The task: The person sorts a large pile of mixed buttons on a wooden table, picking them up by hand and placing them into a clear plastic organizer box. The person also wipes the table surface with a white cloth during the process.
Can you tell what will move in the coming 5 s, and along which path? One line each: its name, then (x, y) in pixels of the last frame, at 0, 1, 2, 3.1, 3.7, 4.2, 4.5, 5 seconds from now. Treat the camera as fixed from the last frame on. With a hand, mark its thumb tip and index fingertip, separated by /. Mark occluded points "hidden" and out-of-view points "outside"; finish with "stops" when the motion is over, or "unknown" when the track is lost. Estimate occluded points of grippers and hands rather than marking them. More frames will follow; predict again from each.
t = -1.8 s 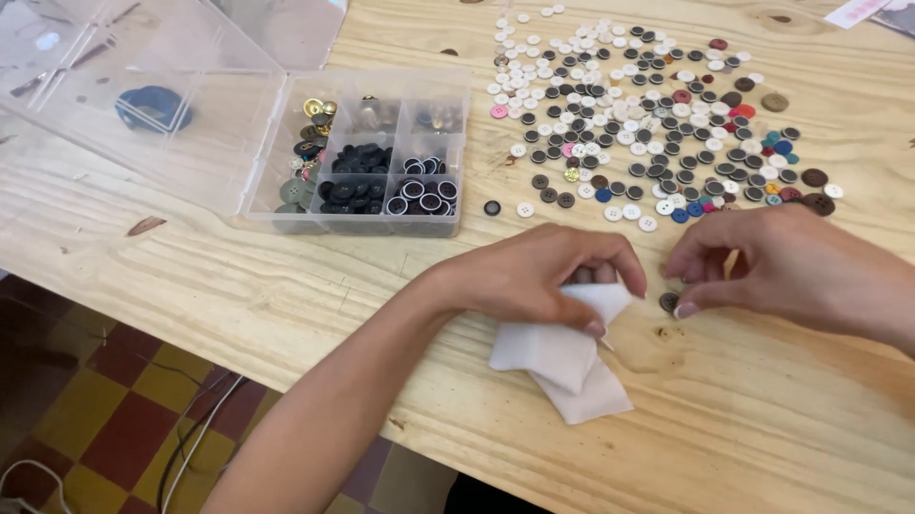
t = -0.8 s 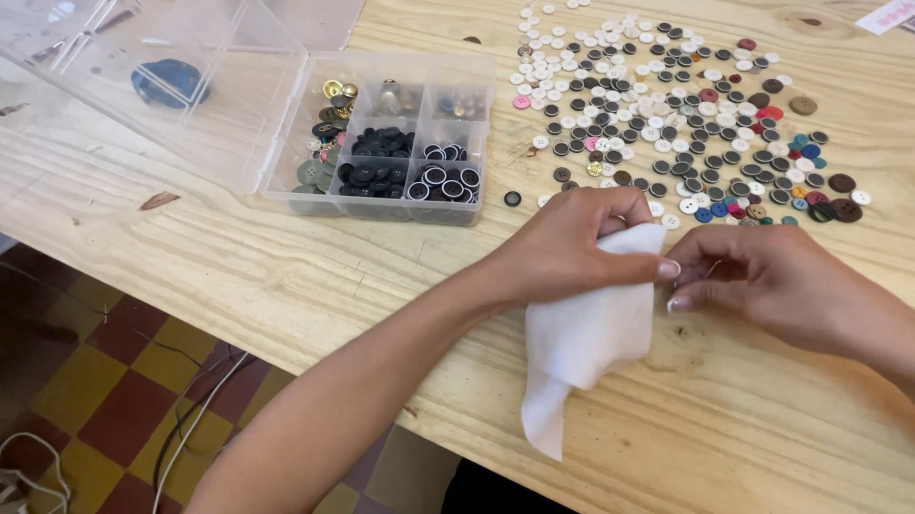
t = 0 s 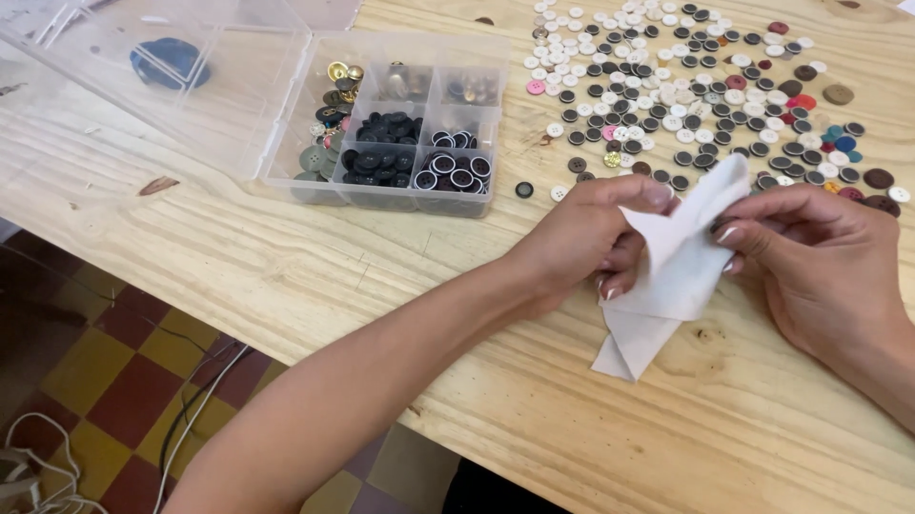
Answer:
white cloth: (669, 271) (684, 288) (674, 282) (673, 289) (676, 296) (676, 295) (678, 284) (674, 284)
left hand: (654, 217)/(683, 227) (703, 234)/(694, 245) (687, 231)/(700, 234) (691, 246)/(700, 244) (697, 254)/(697, 249) (694, 247)/(705, 249) (695, 240)/(690, 239) (676, 241)/(692, 244)
right hand: (725, 230)/(733, 215) (725, 242)/(720, 218) (722, 249)/(714, 219) (711, 249)/(707, 214) (716, 253)/(707, 223) (715, 249)/(706, 222) (721, 238)/(715, 228) (728, 237)/(708, 219)

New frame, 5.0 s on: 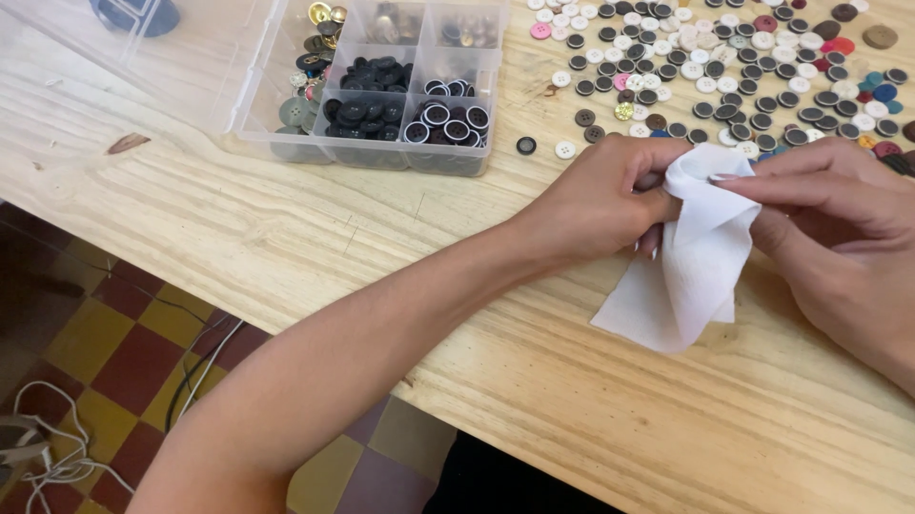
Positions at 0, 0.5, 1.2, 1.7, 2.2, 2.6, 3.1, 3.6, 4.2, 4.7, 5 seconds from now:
white cloth: (689, 251) (687, 251) (696, 251) (699, 253) (696, 256) (694, 261) (698, 259) (708, 267) (667, 375) (661, 395) (666, 394)
dark gray-brown button: hidden hidden hidden hidden hidden hidden hidden hidden (757, 263) (776, 298) (776, 298)
left hand: (694, 203)/(713, 206) (681, 207)/(707, 210) (704, 208)/(708, 209) (703, 207)/(715, 206) (702, 204)/(728, 198) (686, 222)/(719, 208) (702, 212)/(721, 197) (708, 224)/(724, 213) (662, 354)/(682, 361) (641, 364)/(652, 374) (639, 366)/(654, 377)
right hand: (751, 199)/(731, 179) (742, 198)/(727, 178) (744, 201)/(727, 177) (747, 201)/(727, 179) (738, 201)/(724, 178) (735, 213)/(730, 182) (748, 211)/(737, 182) (729, 230)/(733, 200) (769, 266)/(752, 250) (753, 232)/(756, 226) (644, 167)/(635, 162)

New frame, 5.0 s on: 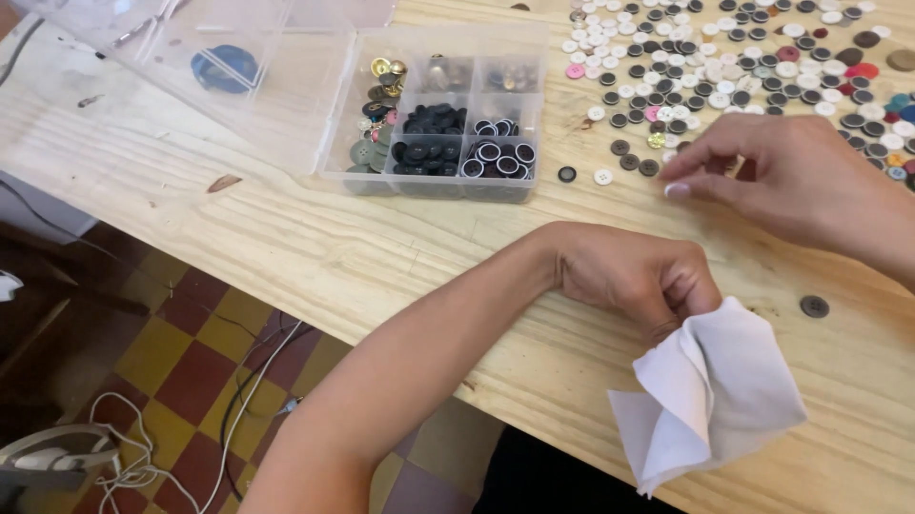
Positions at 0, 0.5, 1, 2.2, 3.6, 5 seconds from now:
white cloth: (708, 391) (718, 372) (778, 357) (772, 371) (810, 350) (803, 372)
dark gray-brown button: (648, 167) (681, 152) (818, 327) hidden hidden hidden
left hand: (682, 366)/(696, 377) (684, 348)/(708, 353) (730, 324)/(776, 325) (802, 314)/(817, 314) (819, 303)/(772, 320) (827, 341)/(797, 331)
right hand: (678, 187)/(668, 182) (694, 159)/(710, 148) (824, 344)/(860, 325) (844, 351)/(819, 300) (837, 339)/(824, 311) unknown

